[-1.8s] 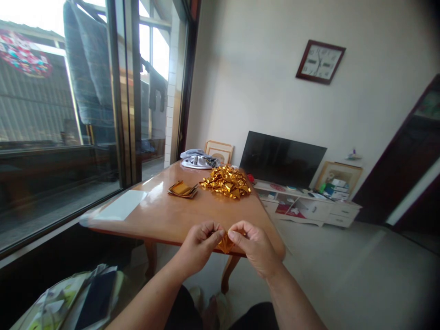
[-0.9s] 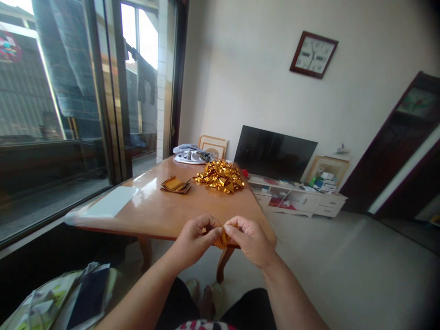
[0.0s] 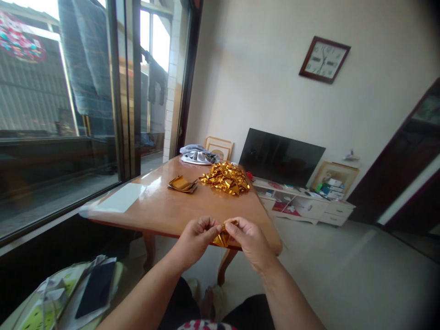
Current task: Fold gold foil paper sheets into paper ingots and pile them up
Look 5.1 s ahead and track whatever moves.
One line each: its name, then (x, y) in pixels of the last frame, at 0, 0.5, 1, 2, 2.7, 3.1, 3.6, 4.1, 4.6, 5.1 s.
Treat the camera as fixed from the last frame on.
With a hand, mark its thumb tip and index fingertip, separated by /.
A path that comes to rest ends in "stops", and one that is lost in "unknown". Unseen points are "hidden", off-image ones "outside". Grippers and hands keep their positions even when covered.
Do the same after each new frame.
gold foil paper being folded into an ingot: (223, 237) (230, 232) (235, 225) (229, 227) (229, 239) (230, 244) (226, 241) (229, 237) stops
left hand: (223, 228)/(220, 234) (221, 232)/(219, 218) (213, 223)/(210, 210) (221, 219)/(221, 228) (225, 224)/(223, 230) (227, 224)/(224, 232) (226, 224)/(223, 229) (225, 227)/(225, 229) (225, 226)/(226, 225) (226, 227)/(227, 226)
right hand: (232, 223)/(226, 226) (239, 219)/(236, 226) (248, 213)/(245, 219) (250, 220)/(241, 216) (234, 231)/(231, 237) (232, 230)/(231, 237) (231, 230)/(229, 234) (234, 226)/(231, 230) stops

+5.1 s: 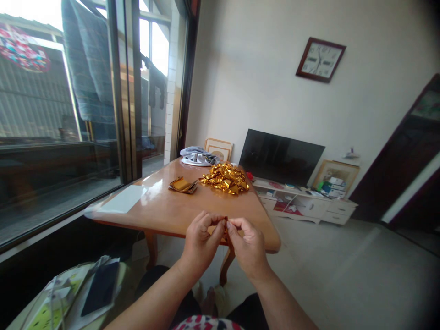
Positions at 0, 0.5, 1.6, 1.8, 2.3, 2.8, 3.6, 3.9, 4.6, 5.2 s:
gold foil paper being folded into an ingot: (225, 232) (226, 232) (224, 242) (224, 243) (218, 232) (219, 237) (214, 240) (216, 243) (220, 249) (229, 229)
left hand: (224, 223)/(225, 223) (224, 224)/(224, 226) (226, 225)/(223, 228) (225, 222)/(222, 229) (217, 211)/(213, 219) (217, 221)/(215, 216) (217, 234)/(217, 237) (220, 232)/(219, 238) (230, 237)/(225, 243) (227, 224)/(227, 226)
right hand: (230, 224)/(227, 226) (230, 225)/(227, 226) (227, 227)/(225, 231) (227, 227)/(226, 233) (226, 226)/(225, 231) (226, 230)/(227, 236) (222, 234)/(223, 239) (226, 229)/(227, 235) (233, 229)/(231, 236) (239, 226)/(235, 225)

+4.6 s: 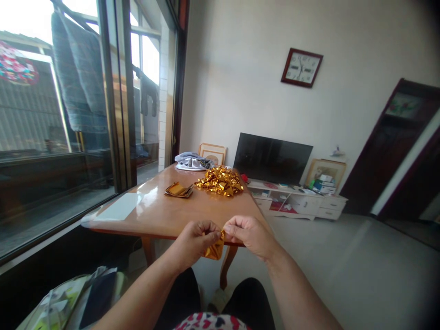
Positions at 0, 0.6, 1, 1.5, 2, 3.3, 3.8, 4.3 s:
gold foil paper being folded into an ingot: (216, 246) (224, 226) (226, 225) (227, 226) (230, 227) (230, 240) (232, 236) (229, 224)
left hand: (225, 234)/(221, 240) (222, 222)/(222, 224) (225, 223)/(225, 225) (227, 224)/(227, 226) (227, 226)/(228, 226) (233, 228)/(231, 235) (231, 232)/(230, 240) (222, 224)/(225, 219)
right hand: (227, 226)/(226, 233) (232, 222)/(229, 222) (234, 222)/(230, 219) (234, 221)/(232, 222) (234, 223)/(234, 225) (238, 221)/(237, 227) (240, 220)/(239, 226) (241, 213)/(240, 217)

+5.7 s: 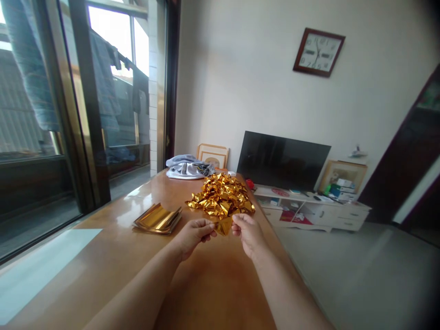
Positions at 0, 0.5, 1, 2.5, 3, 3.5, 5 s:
left hand: (216, 226)/(215, 233) (217, 231)/(215, 237) (217, 229)/(218, 232) (214, 231)/(216, 225) (214, 232)/(215, 223) (214, 230)/(215, 223) (215, 234)/(217, 225)
right hand: (233, 216)/(234, 220) (239, 219)/(237, 223) (232, 225)/(232, 228) (229, 229)/(226, 223) stops

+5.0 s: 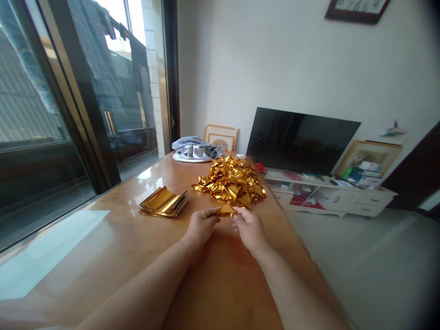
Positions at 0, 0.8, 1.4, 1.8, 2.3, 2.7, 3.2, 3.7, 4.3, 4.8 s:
left hand: (221, 219)/(224, 210) (220, 217)/(221, 211) (219, 218)/(222, 212) (219, 221)/(219, 216) (220, 218)/(224, 215) (219, 218)/(224, 214) (214, 212)/(216, 214) (213, 213)/(214, 214) (216, 216)/(216, 215) (215, 219)/(218, 216)
right hand: (234, 215)/(232, 207) (234, 219)/(230, 213) (235, 218)/(231, 221) (236, 219)/(235, 228) (236, 219)/(235, 228) (235, 214)/(234, 225) (238, 212)/(234, 209) (236, 214)/(232, 208) (233, 214)/(230, 214) (232, 219)/(228, 210)

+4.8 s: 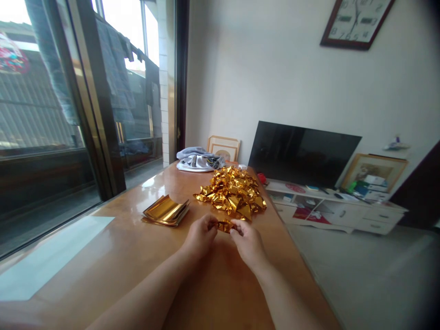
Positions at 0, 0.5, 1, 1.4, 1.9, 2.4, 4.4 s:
gold foil paper being folded into an ingot: (224, 225) (224, 223) (225, 223) (224, 224) (226, 225) (225, 227) (231, 219)
left hand: (215, 229)/(218, 226) (217, 225)/(219, 223) (218, 227)/(224, 225) (216, 229)/(218, 226) (216, 230)/(220, 227) (215, 232)/(222, 221) (219, 209)/(220, 213)

